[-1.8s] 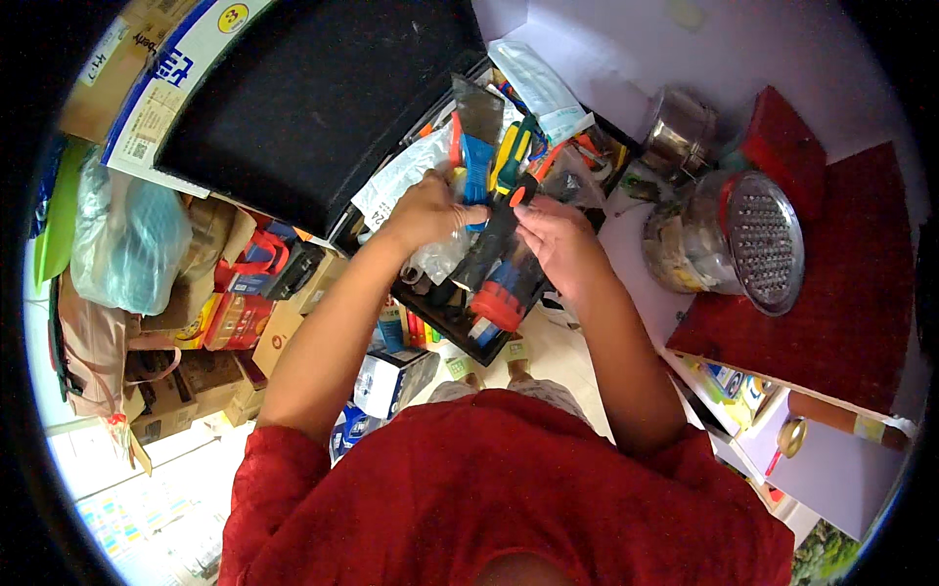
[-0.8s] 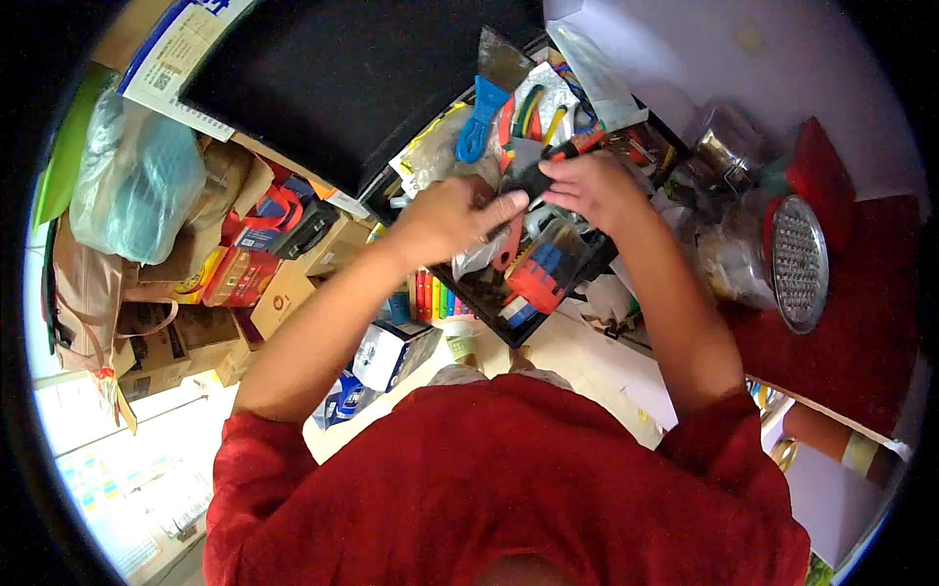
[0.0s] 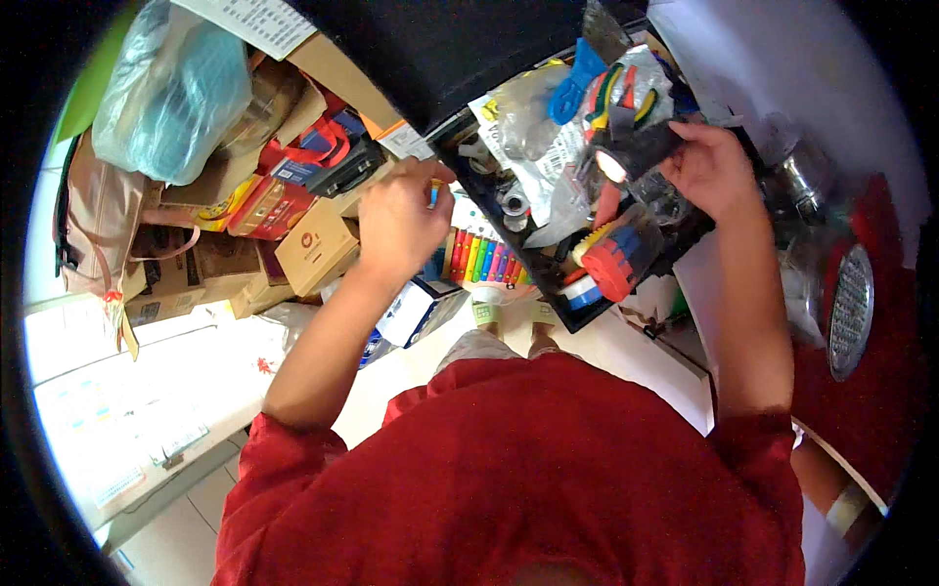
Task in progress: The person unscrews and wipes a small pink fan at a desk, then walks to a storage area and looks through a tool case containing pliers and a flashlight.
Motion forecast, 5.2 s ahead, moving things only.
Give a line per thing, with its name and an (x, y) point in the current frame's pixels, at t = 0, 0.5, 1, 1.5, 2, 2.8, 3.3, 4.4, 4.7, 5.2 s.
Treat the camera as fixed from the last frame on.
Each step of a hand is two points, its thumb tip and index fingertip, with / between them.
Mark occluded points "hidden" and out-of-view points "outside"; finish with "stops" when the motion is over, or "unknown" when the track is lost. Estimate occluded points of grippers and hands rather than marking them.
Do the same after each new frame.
black-sheathed tool with orange and black handle: (648, 146) (625, 128) (666, 197) (650, 212) (670, 194) (765, 248) (767, 255) (769, 253) (704, 242) (657, 238)
blue-handled scraper: (590, 56) (590, 56) (590, 56) (590, 56) (590, 56) (590, 56) (590, 56) (605, 14) (611, 18) (617, 19)
clear plastic bag of parts: (525, 110) (525, 110) (525, 110) (525, 110) (525, 110) (525, 110) (525, 110) (516, 69) (525, 82) (505, 60)
white plastic mailer bag: (550, 173) (550, 173) (550, 173) (550, 173) (550, 173) (550, 173) (641, 107) (597, 67) (608, 73) (614, 68)
yellow and green pliers: (616, 103) (616, 103) (616, 103) (616, 103) (616, 103) (616, 103) (616, 103) (577, 18) (576, 32) hidden
knife with pinkish-red handle: (607, 202) (607, 202) (607, 202) (607, 202) (596, 199) (578, 194) hidden (523, 179) hidden hidden
left hand: (444, 187)/(448, 179) (594, 236)/(529, 199) (520, 134)/(516, 114) (579, 187)/(603, 164) (594, 197)/(627, 176) (578, 160)/(613, 131) (595, 173)/(627, 150) (557, 129)/(572, 114) (561, 152)/(585, 120) (552, 135)/(587, 105)
right hand: (677, 123)/(671, 119) (667, 114)/(661, 108) (690, 147)/(687, 147) (672, 169)/(677, 160) (615, 261)/(613, 193) (706, 230)/(724, 235) (716, 233)/(730, 239) (717, 239)/(729, 238) (656, 225)/(675, 222) (631, 167)/(613, 134)

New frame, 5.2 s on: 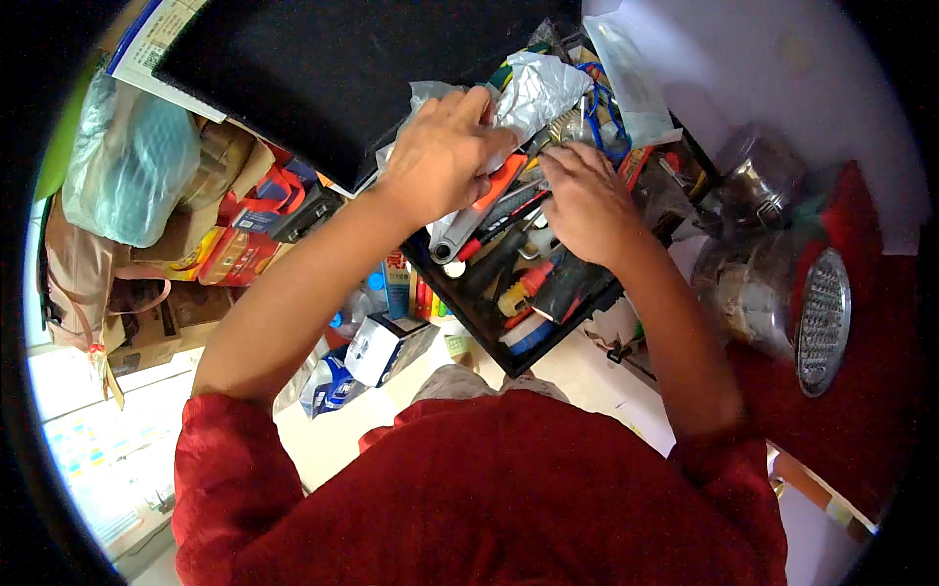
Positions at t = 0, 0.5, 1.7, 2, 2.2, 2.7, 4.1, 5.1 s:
clear plastic bag of parts: (421, 105) (422, 98) (418, 96) (421, 92) (421, 92) (429, 139) stops
white plastic mailer bag: (537, 95) (531, 90) (535, 89) (538, 90) (537, 90) (537, 106) (555, 98) (559, 99)
left hand: (479, 175)/(512, 139) (482, 169)/(510, 132) (489, 156)/(516, 123) (491, 154)/(516, 121) (491, 153)/(516, 121) (500, 203)/(501, 175) (522, 148)/(527, 133) (528, 185)/(544, 158)
right hand: (566, 196)/(545, 163) (581, 194)/(547, 170) (567, 165)/(570, 162) (563, 151)/(564, 151) (560, 150)/(564, 152) (550, 162)/(554, 163) (550, 148)/(548, 143) (555, 167)/(551, 156)

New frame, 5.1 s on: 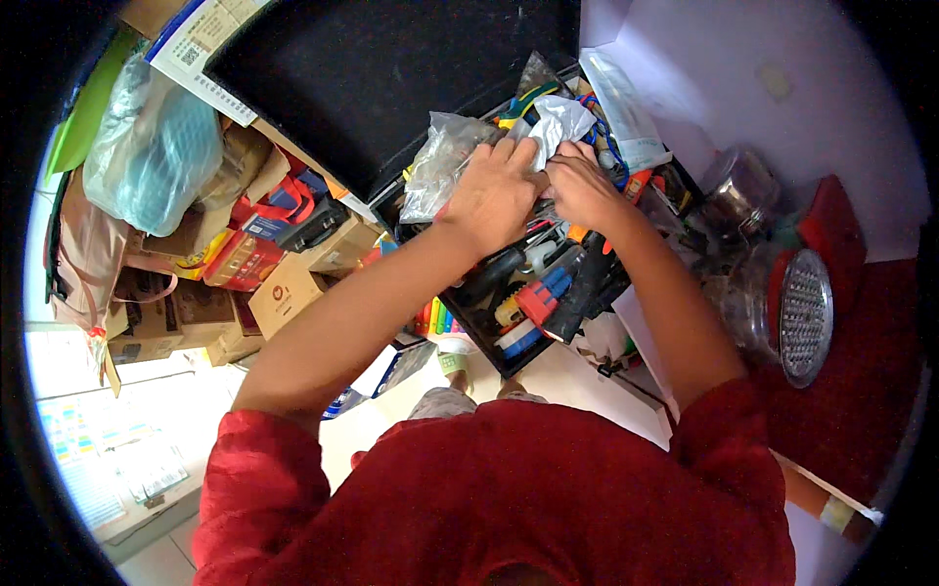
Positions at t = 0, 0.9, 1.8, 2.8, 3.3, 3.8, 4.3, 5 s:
white plastic mailer bag: (558, 126) (564, 130) (644, 94) stops
knife with pinkish-red handle: hidden hidden (464, 224) (464, 224) (464, 224) (464, 224) (464, 224) (538, 111)
pale blue flat packet: (622, 110) (622, 110) (622, 110) (622, 110) (622, 110) (725, 103) (646, 110) (594, 116)
thin metal tool: hidden hidden (615, 140) (612, 152) (690, 190) (653, 203) (615, 216) (619, 213)
left hand: (528, 203)/(543, 178) (521, 180)/(531, 175) (479, 184)/(477, 151) (452, 299)/(445, 327) (493, 202)/(484, 235) (565, 132)/(554, 133) (566, 184)/(575, 148) (585, 154)/(542, 148)
right hand: (553, 189)/(550, 179) (566, 186)/(562, 179) (620, 135)/(606, 129) (620, 148)/(612, 130) (699, 186)/(690, 170) (693, 117)/(702, 119) (642, 144)/(639, 148) (672, 193)/(633, 202)

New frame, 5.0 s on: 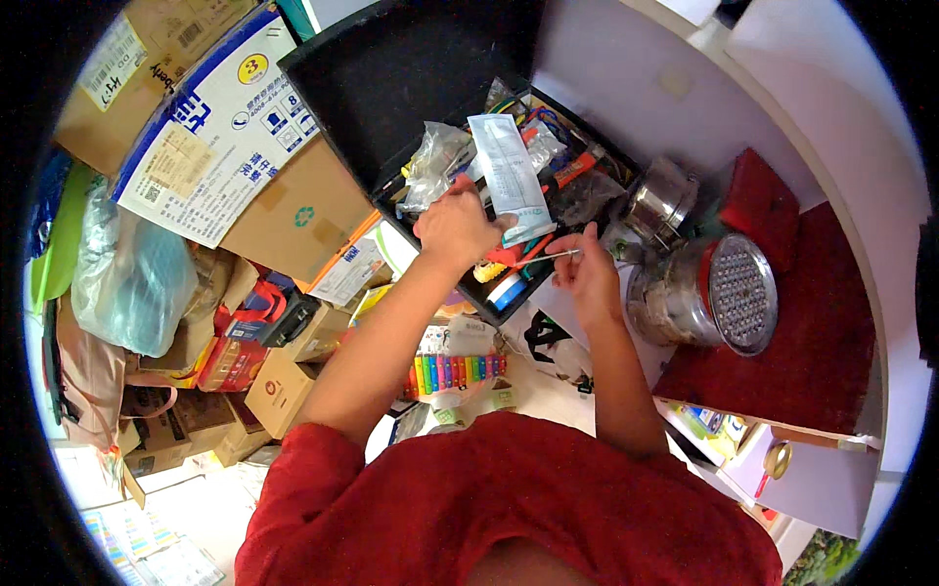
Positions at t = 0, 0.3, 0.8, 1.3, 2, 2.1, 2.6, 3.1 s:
knife with pinkish-red handle: (459, 186) (448, 200) (426, 229) stops
pale blue flat packet: (508, 176) (502, 166) (475, 176) stops
thin metal tool: (549, 256) (545, 246) (539, 229) (592, 244) (532, 147) (481, 106) (485, 131) (479, 156)
black tool case lid: (408, 81) (408, 81) (408, 81) (508, 149) (458, 82) (433, 82) (441, 72) (460, 78)
left hand: (508, 212)/(471, 216) (453, 189)/(451, 184) (316, 106)/(288, 96) (435, 248)/(418, 203) (352, 141)/(325, 127) (341, 131)/(317, 122) (359, 136)/(333, 130) (377, 152)/(340, 143)
right hand: (590, 226)/(559, 243) (607, 241)/(586, 241) (518, 263)/(522, 244) (572, 282)/(559, 264) (514, 153)/(519, 156) (498, 120)/(500, 117) (517, 129)/(513, 124) (506, 151)/(485, 128)

